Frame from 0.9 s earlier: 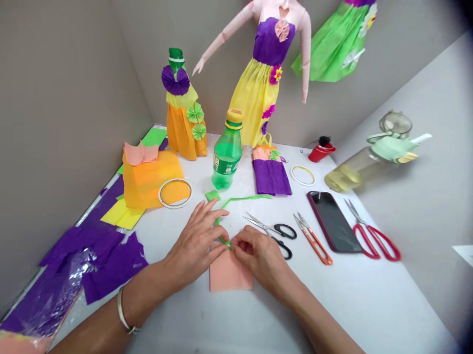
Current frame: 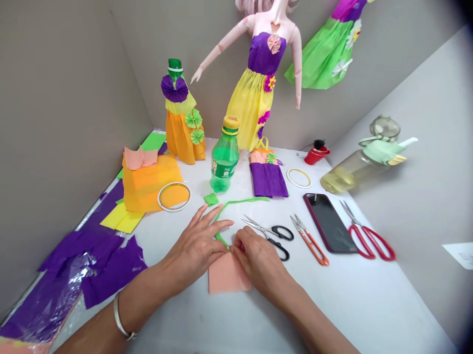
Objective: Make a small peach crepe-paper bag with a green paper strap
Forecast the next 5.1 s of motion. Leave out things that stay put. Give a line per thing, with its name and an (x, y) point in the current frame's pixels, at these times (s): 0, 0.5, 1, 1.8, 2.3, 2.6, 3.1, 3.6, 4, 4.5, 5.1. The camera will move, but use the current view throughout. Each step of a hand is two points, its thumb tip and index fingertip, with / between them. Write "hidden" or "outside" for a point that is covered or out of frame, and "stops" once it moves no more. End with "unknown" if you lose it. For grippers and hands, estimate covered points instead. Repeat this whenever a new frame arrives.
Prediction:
white double-sided tape roll: (174, 197) (174, 197) (173, 197) (220, 222) (229, 237) (225, 231) (218, 223) (221, 228) (224, 227) (225, 233) (225, 232)
black-handled scissors: (268, 234) (268, 234) (268, 234) (268, 234) (268, 234) (268, 234) (266, 233) (277, 228) (265, 249) (257, 244) (257, 244)
left hand: (226, 246)/(225, 254) (223, 245)/(224, 253) (162, 215)/(169, 210) (222, 250)/(216, 253) (233, 260)/(230, 266) (231, 254)/(222, 257) (217, 234)/(217, 216) (215, 231)/(212, 218) (221, 237)/(213, 206) (224, 240)/(213, 207) (225, 239)/(214, 207)
right hand: (239, 246)/(239, 251) (240, 245)/(238, 249) (274, 225)/(274, 232) (265, 255)/(257, 242) (256, 259)/(247, 261) (268, 261)/(260, 255) (281, 244)/(270, 236) (289, 246)/(279, 226) (280, 257)/(267, 236) (276, 254)/(260, 241) (275, 253)/(259, 241)

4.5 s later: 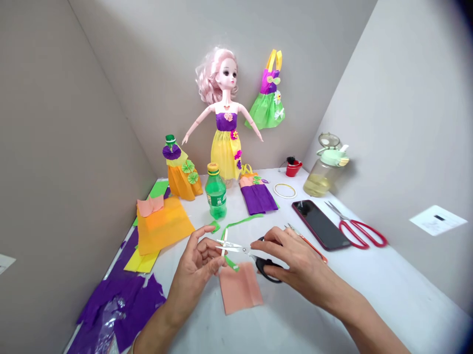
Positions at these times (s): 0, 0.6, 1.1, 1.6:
white double-sided tape roll: (223, 247) (223, 247) (197, 232) (178, 241)
left hand: (224, 253)/(213, 230) (224, 252)/(213, 230) (205, 243)/(200, 226) (213, 248)/(217, 248)
right hand: (269, 258)/(253, 249) (267, 257)/(252, 249) (266, 248)/(253, 243) (258, 257)/(245, 256)

